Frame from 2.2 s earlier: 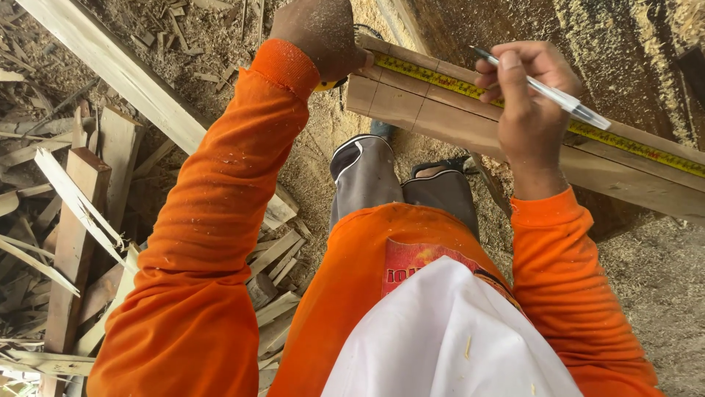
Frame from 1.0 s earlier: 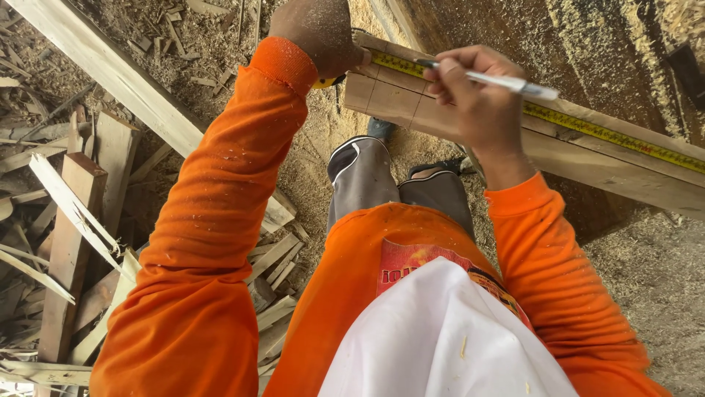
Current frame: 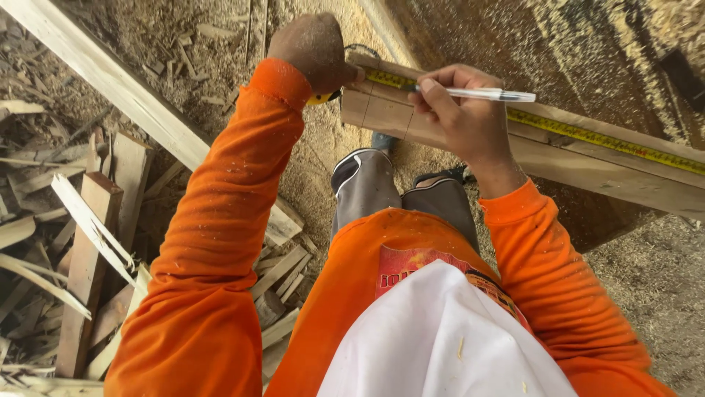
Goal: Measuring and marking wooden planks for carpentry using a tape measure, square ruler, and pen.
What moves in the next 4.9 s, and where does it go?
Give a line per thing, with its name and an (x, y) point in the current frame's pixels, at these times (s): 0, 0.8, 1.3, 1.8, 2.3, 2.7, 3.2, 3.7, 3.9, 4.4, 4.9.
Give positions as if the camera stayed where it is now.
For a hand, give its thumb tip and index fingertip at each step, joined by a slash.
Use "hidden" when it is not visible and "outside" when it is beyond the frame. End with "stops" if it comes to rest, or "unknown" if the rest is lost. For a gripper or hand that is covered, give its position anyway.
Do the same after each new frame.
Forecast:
yellow tape measure: (319, 97) (443, 193) (550, 80) outside stops
clear ballpoint pen: (474, 94) outside outside outside outside outside outside outside outside outside outside
pale wooden plank with cracked end: (573, 169) (573, 169) (540, 173) (570, 165) (564, 182) stops
wooden plank with dark knots: (578, 129) (578, 129) (543, 141) (576, 134) (597, 140) (602, 152) stops
left hand: (360, 70)/(328, 43) (528, 198)/(510, 210) (697, 43)/outside (604, 179)/(687, 112) (618, 179)/(651, 142) (650, 86)/(672, 68) outside outside outside stops
right hand: (427, 79)/(421, 85) outside outside outside outside/(679, 255) outside/(689, 321) outside outside outside outside outside

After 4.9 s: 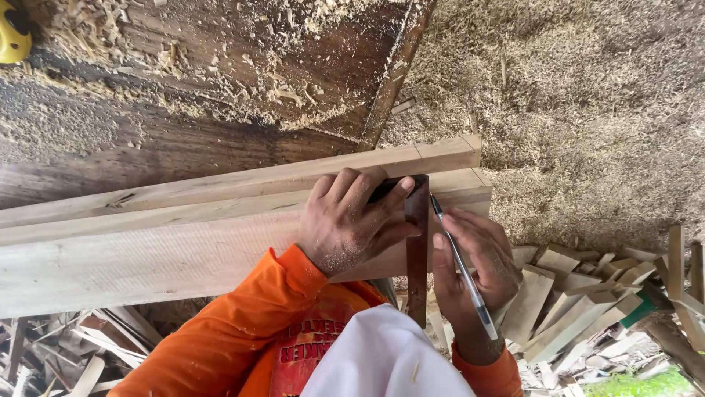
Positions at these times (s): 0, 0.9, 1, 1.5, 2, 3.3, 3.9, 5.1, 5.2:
clear ballpoint pen: (464, 267) (542, 277) (534, 270) (539, 264) (526, 309) (42, 253) (28, 227) outside outside
metal try square with black handle: (418, 226) (493, 224) (495, 221) (509, 218) (508, 231) outside (2, 279) (49, 257) (84, 264)
left hand: (414, 234)/(412, 178) (475, 227)/(481, 169) (474, 227)/(479, 169) (477, 225)/(484, 169) (478, 227)/(484, 173) outside (13, 263)/outside (41, 240)/(10, 217) (72, 230)/(43, 208)
right hand: (441, 232)/(447, 218) (526, 247)/(529, 228) (516, 238)/(522, 219) (516, 233)/(521, 215) (503, 272)/(503, 259) (33, 252)/(22, 238) (31, 226)/(27, 220) outside outside

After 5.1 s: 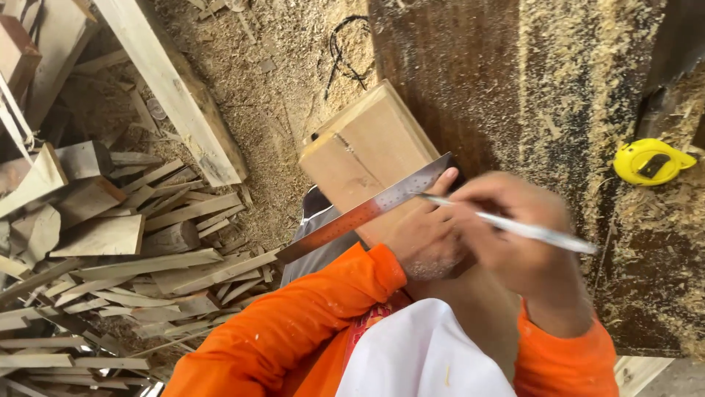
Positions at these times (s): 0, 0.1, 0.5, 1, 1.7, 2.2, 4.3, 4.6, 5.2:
clear ballpoint pen: (509, 224) (418, 215) (426, 186) (538, 256) (511, 221) (512, 223) hidden outside outside
metal try square with black handle: (391, 196) (373, 207) (380, 205) (389, 203) (366, 163) (365, 165) (320, 246) (369, 149) outside
pale wooden plank with cracked end: (474, 303) (474, 303) (474, 303) (474, 303) (474, 303) (474, 303) (517, 240) (596, 183) (525, 157)
left hand: (471, 239)/(484, 209) (473, 243)/(485, 214) (483, 237)/(496, 212) (476, 248)/(491, 213) (460, 213)/(470, 177) (457, 213)/(468, 180) (442, 59)/(398, 87) outside outside
right hand: (455, 203)/(455, 193) (375, 222)/(379, 208) (394, 190)/(397, 190) (494, 236)/(494, 216) (471, 202)/(475, 189) (470, 201)/(474, 190) unknown

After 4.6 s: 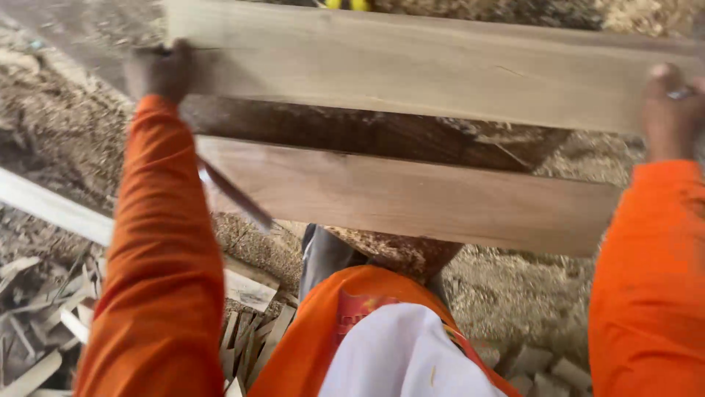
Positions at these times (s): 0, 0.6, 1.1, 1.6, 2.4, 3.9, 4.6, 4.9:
clear ballpoint pen: (680, 94) (621, 262) (611, 324) (698, 282) (664, 239) (645, 242) (632, 225) (609, 295)
metal try square with black handle: (229, 190) (610, 144) (590, 204) (636, 207) (635, 203) (597, 205) stops
pale wooden plank with cracked end: (424, 66) (375, 100) stops
left hand: (182, 41)/(174, 61) (541, 107)/(553, 97) (537, 170)/(579, 150) (620, 213)/(642, 166) (621, 215)/(641, 167) (579, 215)/(600, 167) stops
right hand: (658, 76)/(685, 83) (577, 254)/(592, 243) (617, 305)/(598, 290) (696, 254)/(684, 246) (639, 219)/(648, 208) (624, 225)/(629, 212) (611, 208)/(617, 193) (588, 273)/(586, 263)

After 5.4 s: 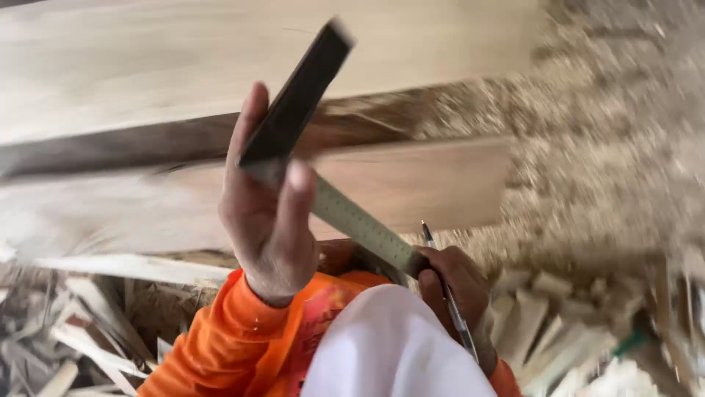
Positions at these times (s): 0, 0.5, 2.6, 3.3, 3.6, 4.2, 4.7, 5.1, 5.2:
clear ballpoint pen: (449, 296) (177, 209) (4, 238) outside (2, 189) (19, 179) (19, 179) outside outside
metal try square with black handle: (314, 196) (91, 223) (114, 207) (89, 214) (50, 224) (22, 223) (29, 221) (35, 222) (38, 222)
left hand: (316, 196)/(263, 100) (61, 241)/(62, 205) (112, 181)/(96, 156) (102, 185)/(81, 156) (78, 192)/(56, 165) (55, 188)/(26, 161) (63, 190)/(34, 162) (55, 190)/(36, 162) (57, 189)/(39, 161)
right hand: (429, 268)/(418, 252) (153, 214)/(149, 196) (5, 265)/(17, 255) outside (3, 179)/outside (20, 169)/outside (24, 171)/(1, 168) outside outside

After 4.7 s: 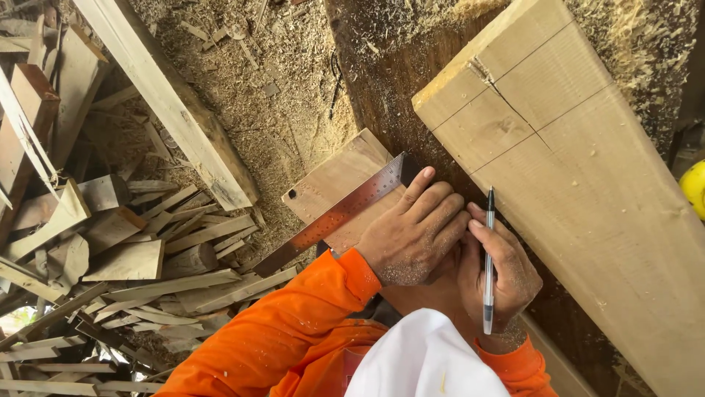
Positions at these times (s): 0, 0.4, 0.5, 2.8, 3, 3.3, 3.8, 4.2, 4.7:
clear ballpoint pen: (489, 260) (514, 261) (510, 262) hidden hidden outside outside outside outside
metal try square with black handle: (357, 200) (357, 201) (357, 202) hidden hidden hidden hidden outside outside
wooden plank with dark knots: (452, 309) (452, 309) (452, 309) (465, 290) (460, 298) (441, 259) (469, 246) (474, 212) (474, 212)
right hand: (471, 228)/(474, 219) (488, 222)/(500, 213) (487, 222)/(498, 213) outside outside outside outside outside outside

